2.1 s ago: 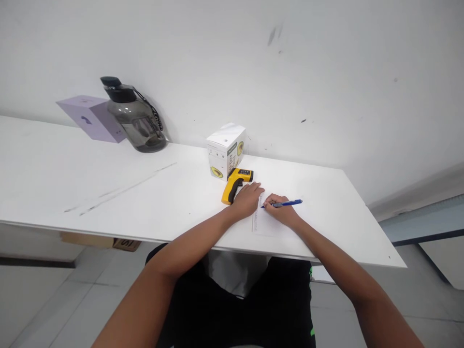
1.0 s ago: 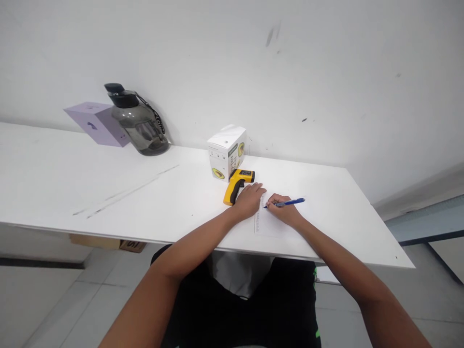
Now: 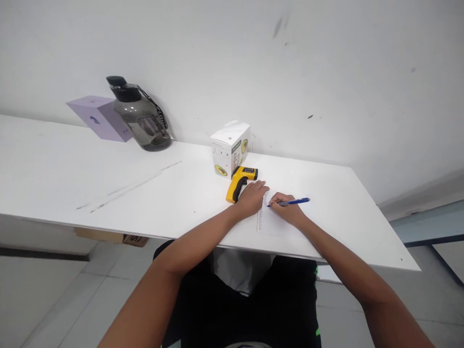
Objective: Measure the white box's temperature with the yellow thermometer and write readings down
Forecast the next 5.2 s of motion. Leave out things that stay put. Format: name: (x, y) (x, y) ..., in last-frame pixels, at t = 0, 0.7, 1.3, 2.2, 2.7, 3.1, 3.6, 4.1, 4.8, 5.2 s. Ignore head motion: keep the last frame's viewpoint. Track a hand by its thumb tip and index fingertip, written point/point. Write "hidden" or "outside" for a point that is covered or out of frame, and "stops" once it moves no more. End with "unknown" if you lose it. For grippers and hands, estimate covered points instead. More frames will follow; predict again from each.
blue pen: (291, 202) (309, 196) (291, 199) stops
yellow infrared thermometer: (240, 181) (240, 181) (240, 181) (238, 187) (246, 184) (254, 179) (270, 177) (269, 179) (260, 180) (258, 179)
white box with avocado print: (231, 148) (231, 148) (231, 148) (227, 148) (230, 147) (229, 149) (230, 147) (227, 147) (241, 150) (242, 152)
left hand: (260, 196)/(268, 190) (264, 195)/(269, 190) (260, 180)/(263, 175) (237, 165)/(213, 153) (236, 167)/(216, 156) (237, 166)/(216, 158) (237, 165)/(216, 156) (232, 160)/(214, 155) (230, 159)/(218, 144) (232, 160)/(223, 144)
right hand: (272, 203)/(273, 207) (291, 184)/(291, 182) (294, 192)/(284, 186) (242, 187)/(250, 187) (232, 196)/(244, 187) (240, 200)/(248, 183) (256, 175)/(253, 175) (254, 178)/(250, 172) (242, 190)/(247, 188) (241, 189)/(243, 182)

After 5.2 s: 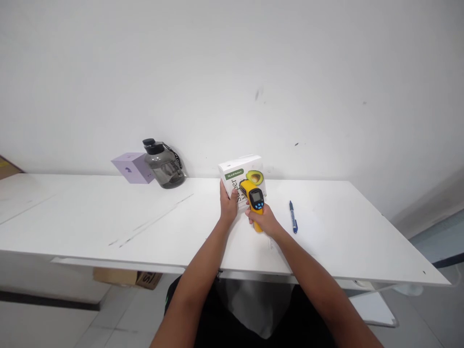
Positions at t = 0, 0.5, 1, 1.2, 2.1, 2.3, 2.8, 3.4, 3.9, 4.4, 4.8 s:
blue pen: (293, 217) (293, 217) (293, 217) (293, 217) (293, 217) (293, 217) (293, 217) (293, 217) (294, 215) (290, 193) (284, 212)
yellow infrared thermometer: (254, 200) (259, 195) (256, 196) (255, 199) (253, 200) (254, 201) (253, 200) (246, 199) stops
white box with avocado print: (243, 180) (233, 180) (235, 180) (235, 180) (230, 177) stops
left hand: (235, 188)/(227, 176) (228, 186)/(220, 179) (231, 186)/(223, 179) (232, 186)/(219, 179) (235, 189)/(216, 183) (237, 190)/(216, 183) (237, 189)/(216, 183) (229, 187)/(220, 184) (271, 213)/(270, 200) (279, 235)/(274, 216) (274, 234)/(269, 214)
right hand: (245, 211)/(247, 205) (250, 203)/(254, 199) (248, 207)/(252, 198) (250, 206)/(253, 193) (248, 207)/(258, 198) (250, 209)/(260, 198) (248, 209)/(262, 195) (235, 203)/(250, 196) (282, 205)/(287, 197) (288, 198)/(285, 192) (276, 211)/(272, 206)

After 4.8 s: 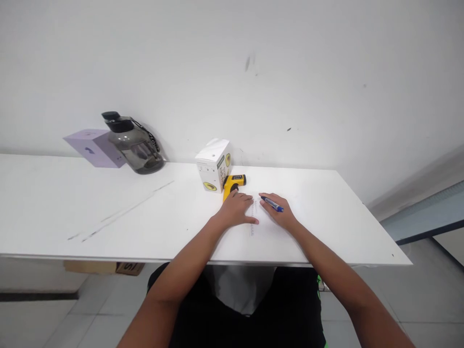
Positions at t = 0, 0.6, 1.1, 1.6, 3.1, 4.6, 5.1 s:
blue pen: (271, 203) (275, 207) (274, 206) (275, 207) (276, 207) (284, 207) (266, 199)
left hand: (260, 224)/(256, 204) (260, 224)/(255, 205) (260, 224)/(255, 205) (260, 224)/(255, 205) (260, 224)/(255, 205) (251, 202)/(250, 195) (238, 194)/(229, 187)
right hand: (262, 202)/(259, 196) (260, 210)/(259, 213) (260, 211)/(259, 214) (260, 210)/(260, 214) (260, 210)/(261, 214) (267, 197)/(267, 196) (274, 197)/(274, 188)

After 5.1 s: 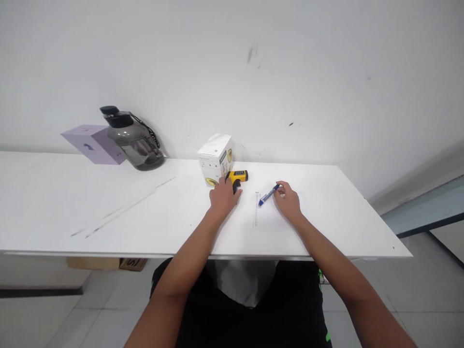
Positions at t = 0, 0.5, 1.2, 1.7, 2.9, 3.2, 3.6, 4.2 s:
blue pen: (269, 194) (265, 183) (261, 186) (277, 190) stops
yellow infrared thermometer: (236, 179) (236, 179) (235, 178) (257, 172) (266, 185) (261, 187) (261, 186) (260, 183)
white box with avocado print: (215, 159) (215, 159) (215, 159) (215, 159) (219, 160) (220, 160) (233, 160) (245, 161)
left hand: (240, 189)/(231, 182) (240, 189)/(228, 180) (238, 193)/(228, 180) (250, 189)/(246, 182) unknown
right hand: (277, 192)/(276, 183) (276, 190)/(273, 189) (273, 189)/(276, 176) (262, 174)/(244, 184) (263, 184)/(257, 179) (252, 191)/(251, 185) (250, 191)/(252, 187) (251, 193)/(254, 189)

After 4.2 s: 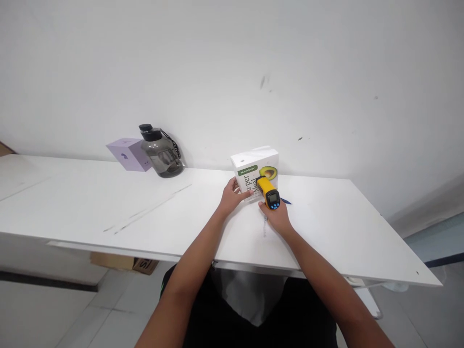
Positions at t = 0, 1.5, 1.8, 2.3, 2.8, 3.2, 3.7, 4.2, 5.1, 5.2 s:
yellow infrared thermometer: (269, 193) (282, 191) (283, 191) (282, 191) (276, 195) (261, 204) (252, 208) (251, 206) (246, 211) (246, 211)
white box with avocado print: (255, 172) (236, 167) (240, 170) stops
left hand: (252, 192)/(244, 178) (241, 185)/(226, 176) (242, 187)/(228, 177) (242, 187)/(227, 177) (241, 187)/(226, 177) (241, 187)/(226, 178) (240, 187)/(226, 179) (240, 186)/(227, 180) stops
right hand: (260, 202)/(264, 199) (267, 195)/(273, 191) (269, 194)/(274, 191) (268, 193)/(274, 191) (264, 198)/(273, 192) (262, 197)/(262, 198) (256, 202)/(263, 192) (257, 202)/(263, 190) (253, 206)/(260, 192) (253, 205)/(260, 193)

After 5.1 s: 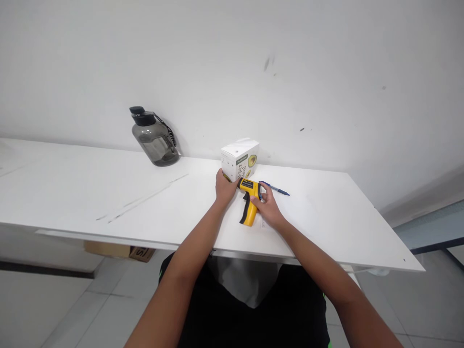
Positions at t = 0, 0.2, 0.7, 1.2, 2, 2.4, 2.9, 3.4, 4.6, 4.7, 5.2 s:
blue pen: (275, 189) (275, 189) (275, 189) (275, 189) (297, 182) (287, 192) (290, 193) (293, 200) (285, 201) stops
white sheet of paper: (270, 226) (270, 226) (270, 226) (270, 226) (270, 226) (277, 208) (282, 210) (279, 215) stops
left hand: (241, 178)/(229, 171) (240, 178)/(229, 171) (238, 177)/(225, 169) (238, 177)/(223, 169) (262, 192)/(261, 185) (260, 207)/(264, 198) (264, 203)/(268, 194) (274, 223)/(273, 195) stops
right hand: (252, 196)/(259, 183) (252, 196)/(259, 184) (249, 198)/(256, 190) (250, 196)/(255, 190) (286, 178)/(287, 179) (280, 181)/(278, 185) (280, 182)/(278, 185) (275, 196)/(271, 198) (269, 201)/(269, 210) stops

